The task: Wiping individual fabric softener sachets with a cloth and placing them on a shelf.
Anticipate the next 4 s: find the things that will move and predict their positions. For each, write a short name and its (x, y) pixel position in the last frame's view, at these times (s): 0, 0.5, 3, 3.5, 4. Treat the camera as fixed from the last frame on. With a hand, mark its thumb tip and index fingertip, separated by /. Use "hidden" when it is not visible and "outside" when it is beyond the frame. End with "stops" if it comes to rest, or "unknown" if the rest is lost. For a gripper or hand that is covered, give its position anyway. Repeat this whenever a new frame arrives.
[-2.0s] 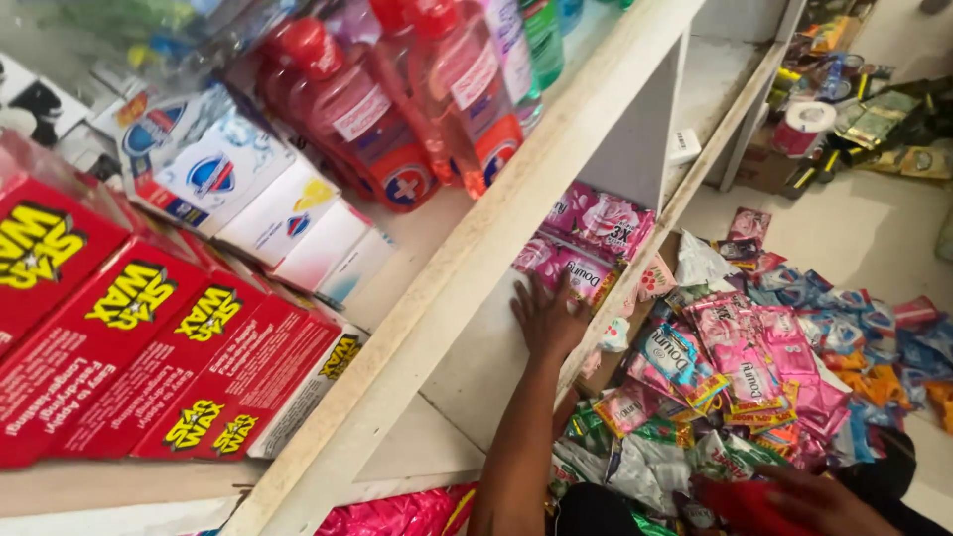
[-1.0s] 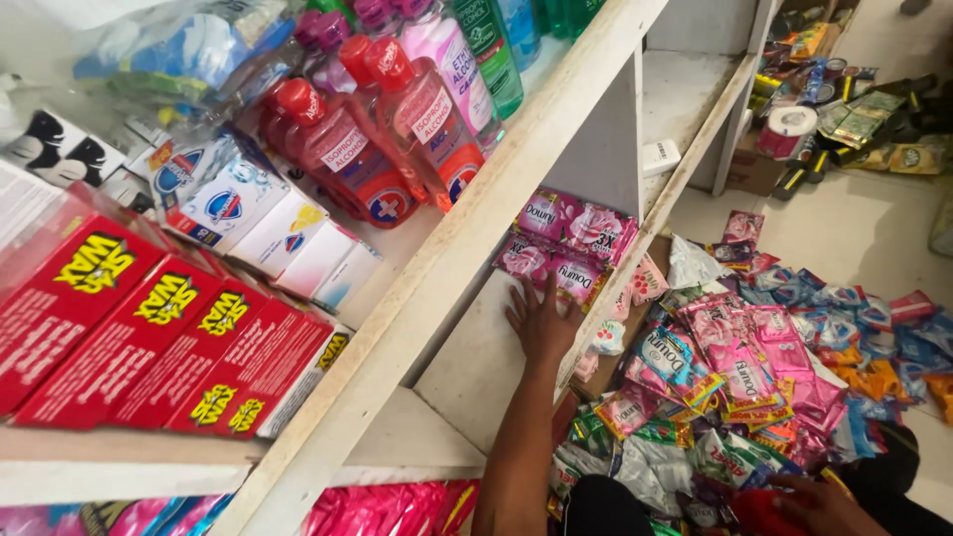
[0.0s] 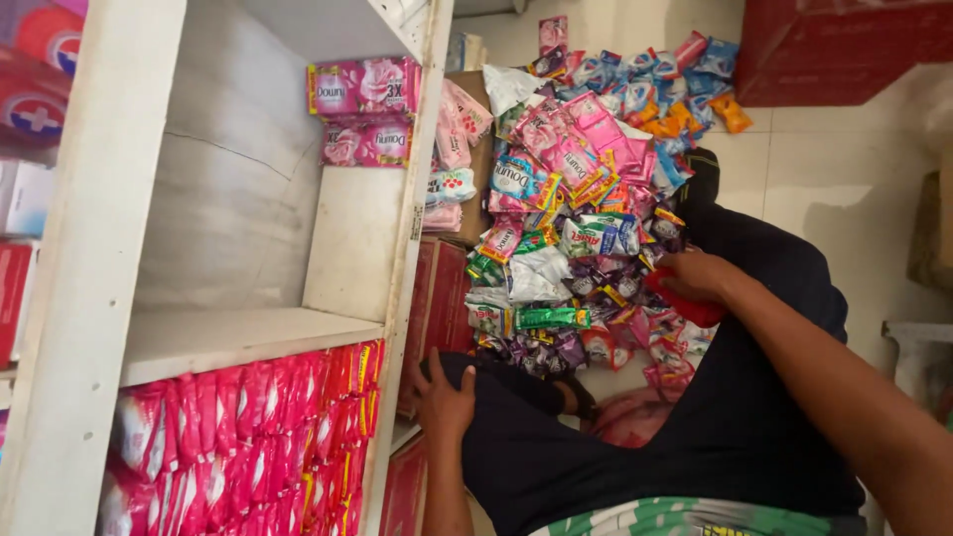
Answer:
red cloth: (686, 299) (648, 252) hidden (574, 349) (576, 368)
left hand: (472, 368)/(431, 347) (479, 326)/(462, 310) unknown
right hand: (663, 282)/(657, 268) (643, 236)/(617, 224) unknown

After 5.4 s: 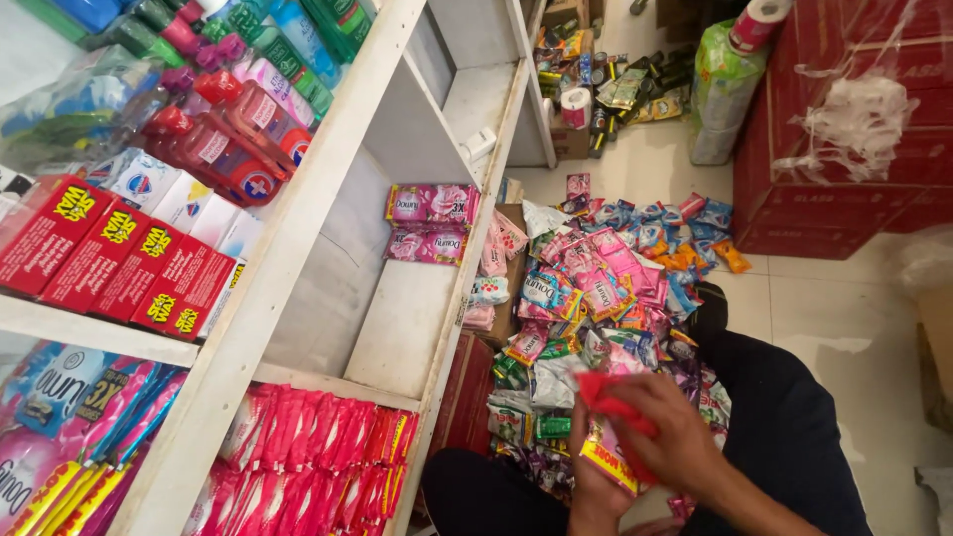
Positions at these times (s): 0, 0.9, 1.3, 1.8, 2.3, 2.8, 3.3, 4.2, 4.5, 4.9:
red cloth: (616, 409) (609, 441) (619, 429) (609, 452) (598, 456) (590, 444) (595, 447) (621, 417) (619, 419) (654, 425)
pink Downy fabric softener sachet: (610, 447) (624, 402) (619, 465) (628, 412) (620, 411) (619, 404) (624, 402) (615, 461) stops
left hand: (576, 399)/(613, 385) (584, 418)/(620, 412) (590, 419)/(632, 409) (597, 491)/(634, 483) (588, 466)/(620, 465) (585, 492)/(621, 488) (591, 453)/(625, 447) (571, 423)/(623, 403) (576, 425)/(623, 409) (591, 440)/(609, 404)
right hand: (614, 428)/(605, 401) (609, 459)/(602, 429) (618, 445)/(612, 417) (613, 470)/(600, 442) (610, 484)/(598, 453) (603, 472)/(590, 441) (602, 471)/(589, 436) (622, 438)/(616, 408) (620, 437)/(620, 407) (641, 411)/(642, 392)

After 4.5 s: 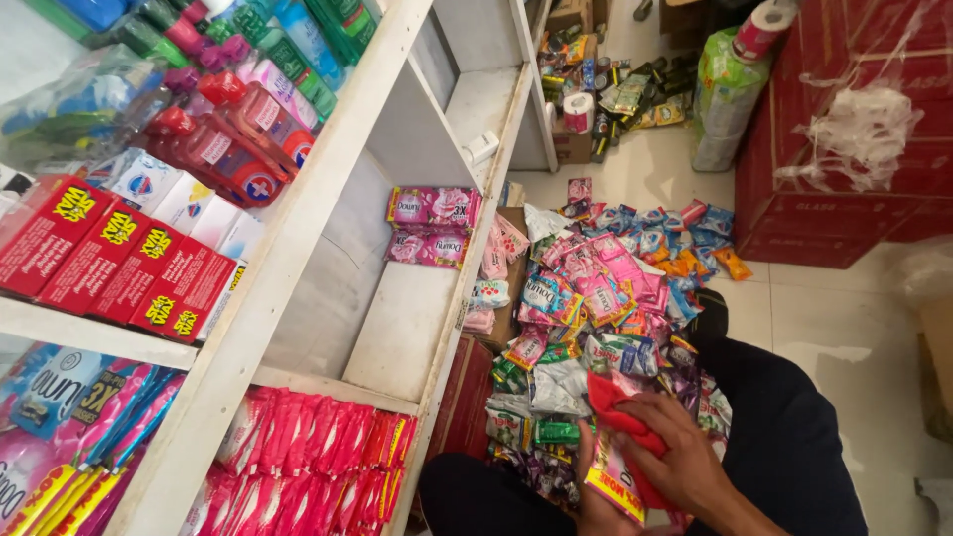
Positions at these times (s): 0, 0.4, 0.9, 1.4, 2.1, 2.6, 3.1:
red cloth: (624, 420) (659, 426) (637, 427) (632, 448) (633, 433) (638, 445) (630, 447)
left hand: (581, 425)/(628, 410) (596, 440)/(614, 405) (598, 435)/(625, 413) (589, 436)/(601, 401) (602, 440)/(620, 408) (603, 439)/(604, 395) (595, 435)/(598, 395)
right hand: (625, 438)/(625, 407) (646, 413)/(647, 393) (627, 433)/(624, 405) (622, 451)/(622, 426) (623, 439)/(625, 413) (629, 446)/(631, 421) (623, 445)/(630, 419)

